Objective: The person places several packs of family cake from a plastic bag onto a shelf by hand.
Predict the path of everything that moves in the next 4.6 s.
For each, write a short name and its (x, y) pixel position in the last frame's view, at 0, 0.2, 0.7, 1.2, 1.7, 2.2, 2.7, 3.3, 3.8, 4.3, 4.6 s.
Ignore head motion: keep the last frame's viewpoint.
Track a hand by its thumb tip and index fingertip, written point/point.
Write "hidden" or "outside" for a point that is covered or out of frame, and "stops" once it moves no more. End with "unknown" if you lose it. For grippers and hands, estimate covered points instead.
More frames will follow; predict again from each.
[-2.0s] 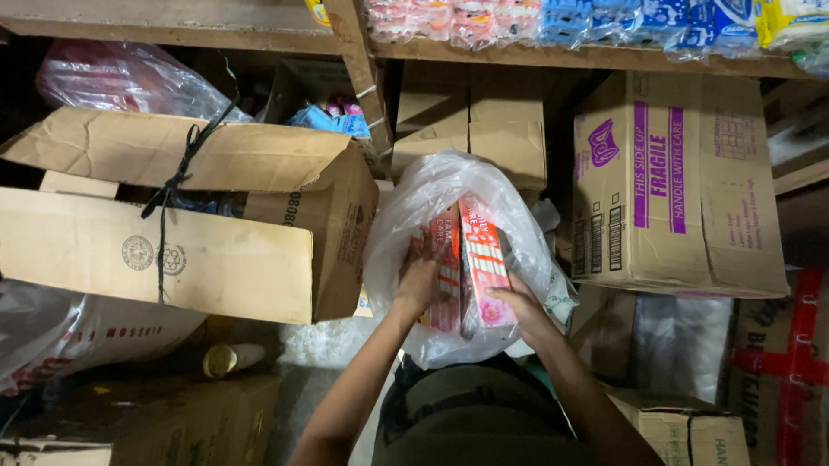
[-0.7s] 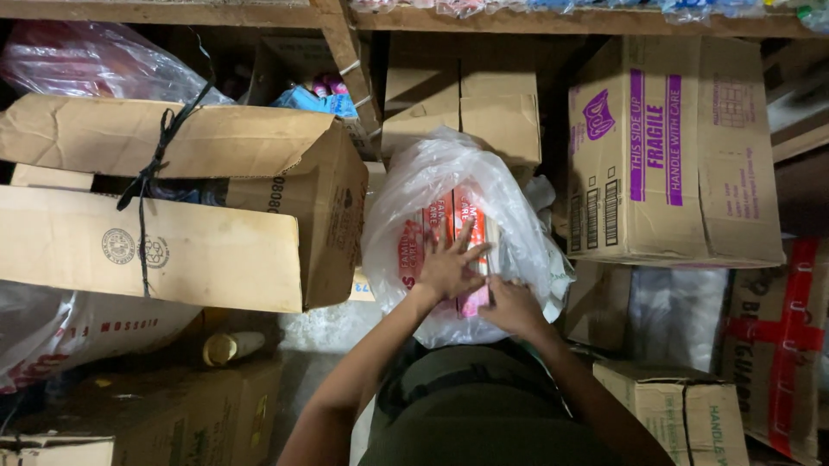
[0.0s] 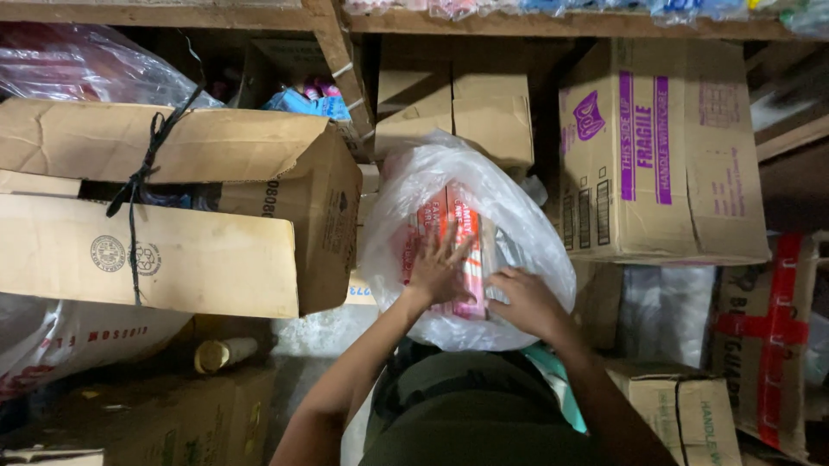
pink Tops pack: (468, 252) (465, 249) (456, 246) (447, 280) (447, 280) (447, 280) (447, 280) hidden hidden hidden hidden
pink Tops pack: hidden hidden outside outside outside outside (412, 120) (482, 270) (479, 317) (436, 271) (417, 273)
translucent white plastic bag: (464, 243) (464, 243) (464, 243) (464, 243) (464, 243) (464, 243) (464, 243) (464, 243) (451, 255) (443, 263) (438, 259)
left hand: (469, 301)/(470, 234) (448, 286)/(433, 231) (423, 306)/(410, 247) (433, 300)/(424, 240) (432, 279)/(420, 220) (455, 243)/(458, 222) (435, 152)/(430, 133) (473, 316)/(468, 295) (388, 285)/(374, 252) (388, 263)/(367, 229) (405, 351)/(406, 298)
right hand: (488, 306)/(487, 287) (464, 294)/(462, 257) (438, 283)/(431, 263) (365, 12)/outside outside (421, 57)/(413, 36) (466, 234)/(456, 221) (501, 266)/(497, 236) (483, 300)/(473, 280) (438, 239)/(437, 219) (426, 241)/(430, 221)

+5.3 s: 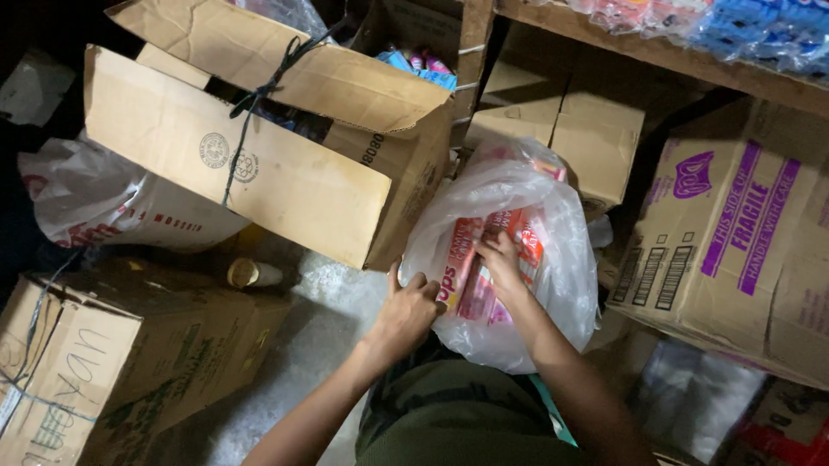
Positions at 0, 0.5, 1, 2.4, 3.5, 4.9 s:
pink Tops pack: outside outside outside outside (581, 281) (497, 273)
translucent white plastic bag: (500, 263) (503, 264) (511, 292) (511, 292) (511, 292) (510, 276)
left hand: (428, 314)/(437, 314) (429, 318)/(446, 304) (476, 304)/(487, 280) (487, 230)/(498, 209) (539, 342)/(548, 299) (466, 373)/(475, 370)
right hand: (476, 241)/(481, 233) (476, 245)/(484, 242) (513, 169)/(509, 166) (570, 41)/(576, 31) (568, 248)/(570, 208) (503, 255)/(520, 223)

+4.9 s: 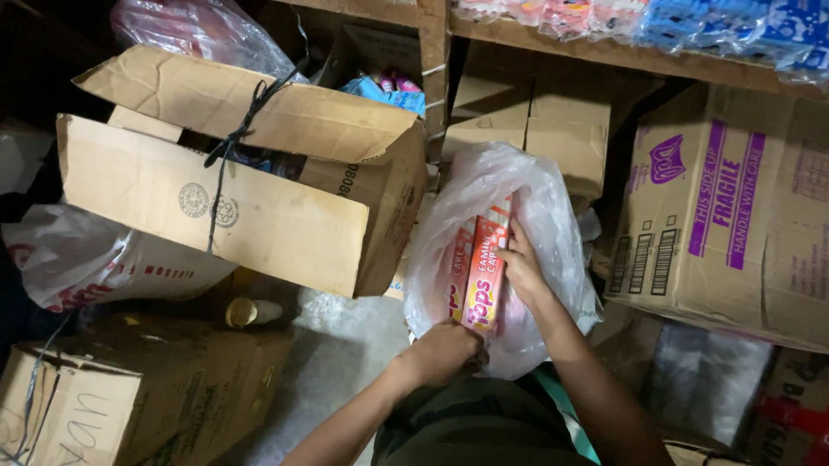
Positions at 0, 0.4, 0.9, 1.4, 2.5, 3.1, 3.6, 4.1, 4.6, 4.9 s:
pink Tops pack: (488, 265) (485, 266) (486, 276) (480, 284) (487, 244) (483, 268) (483, 268) (483, 268) (483, 268) (489, 280)
pink Tops pack: hidden hidden hidden outside outside outside (512, 82) (539, 220) (566, 364) (543, 320)
left hand: (472, 369)/(480, 365) (473, 364)/(481, 359) (494, 311)/(506, 268) (473, 299)/(474, 272) (476, 284)/(467, 266) (477, 142)/(506, 141) (523, 134)/(535, 111) (530, 293)/(537, 269) (483, 267)/(486, 243) (492, 238)/(498, 189)
right hand: (494, 250)/(508, 217) (492, 261)/(506, 223) (507, 262)/(513, 234) (498, 212)/(491, 199) outside (551, 65)/(555, 61) (559, 206)/(560, 180) (562, 217)/(561, 183) (567, 336)/(554, 306) (551, 301)/(539, 286)

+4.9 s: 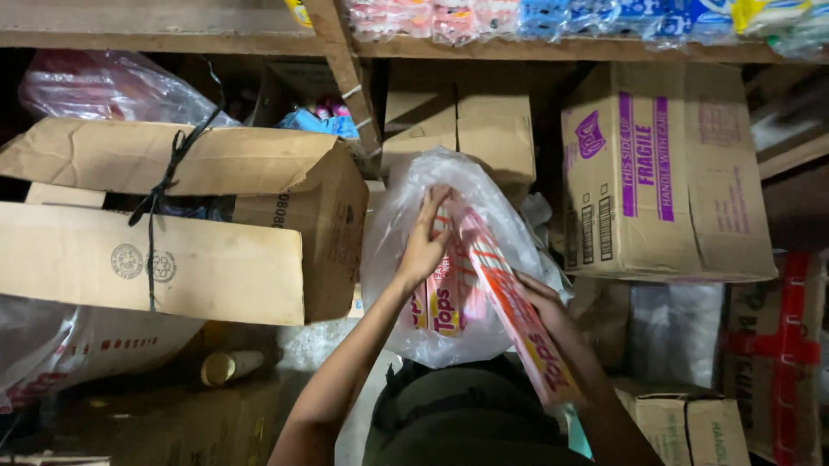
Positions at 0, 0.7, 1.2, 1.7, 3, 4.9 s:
pink Tops pack: (444, 274) (434, 263) (437, 251) (423, 273) stops
pink Tops pack: (512, 304) (476, 263) (470, 251) (474, 256) (444, 291) (444, 291)
translucent white plastic bag: (453, 256) (453, 256) (452, 246) (454, 245) (409, 305) (409, 305)
left hand: (448, 235)/(444, 187) (463, 273)/(462, 246) (481, 360)/(478, 321) (471, 354)/(479, 351) (430, 278)/(433, 271) unknown
right hand: (517, 285)/(504, 273) (487, 242)/(488, 223) (481, 244)/(479, 226) (482, 258)/(487, 229) outside outside

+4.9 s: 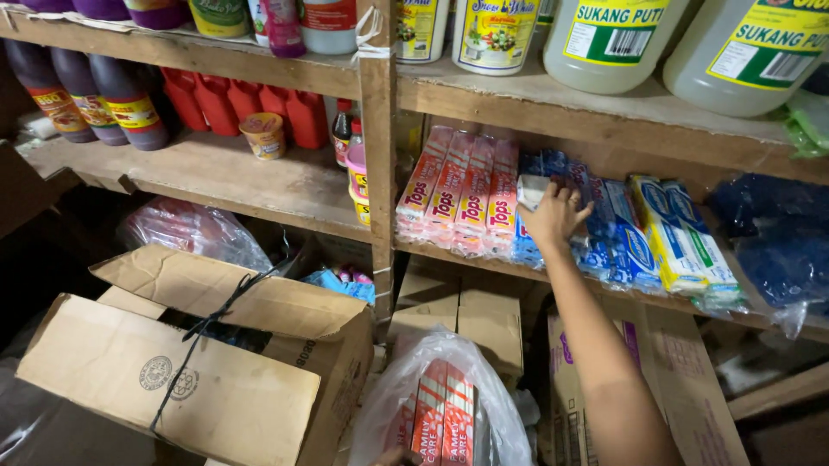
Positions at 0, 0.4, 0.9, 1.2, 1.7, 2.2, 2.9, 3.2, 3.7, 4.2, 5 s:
pink Tops pack: (503, 188) (503, 188) (503, 188) (503, 188) (506, 203) (502, 278) (487, 389) (479, 449) outside outside (428, 443)
small white box: (535, 193) (543, 181) (567, 199) (576, 211) stops
translucent white plastic bag: (438, 408) (438, 408) (438, 408) (438, 408) (438, 408) (438, 408) (438, 408) (438, 408) (438, 408) (435, 427) (418, 430)
right hand: (516, 204)/(554, 180) (526, 197)/(555, 182) (538, 200)/(567, 192) (472, 232)/(493, 198) (496, 250)/(492, 235) (483, 344)/(483, 330) outside/(469, 465) outside/(531, 452) outside/(504, 452) outside/(470, 456) (437, 434)/(438, 405)

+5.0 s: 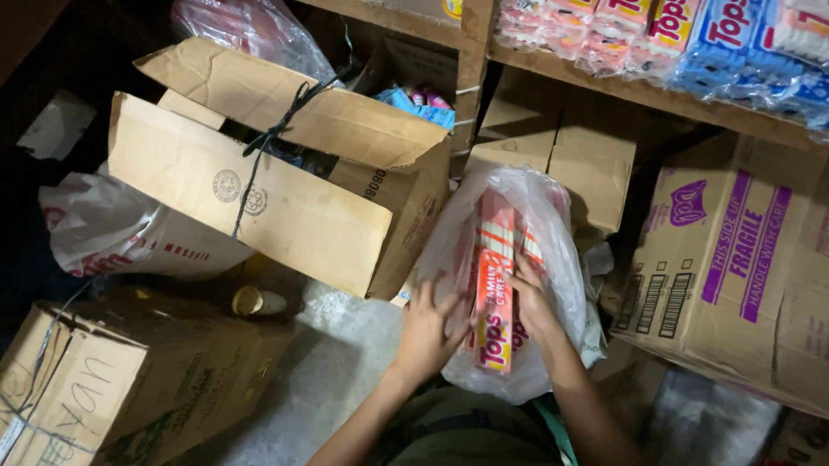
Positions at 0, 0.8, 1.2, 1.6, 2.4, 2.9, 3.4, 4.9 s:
pink Tops pack: (495, 282) (474, 278) (463, 271) (466, 279) (470, 291) stops
pink Tops pack: outside outside outside outside outside outside (639, 40) (576, 386)
left hand: (474, 324)/(466, 292) (431, 299)/(436, 261) (433, 298)/(439, 257) (436, 297)/(443, 259) (452, 301)/(454, 262) (453, 295)/(461, 273) (510, 258)/(524, 250) (503, 403)/(509, 350)
right hand: (503, 273)/(506, 246) (484, 255)/(492, 229) (477, 265)/(490, 232) (488, 265)/(492, 238) (592, 68)/(600, 46) (594, 53)/(597, 5) (582, 146)/(593, 111) (560, 328)/(547, 314)

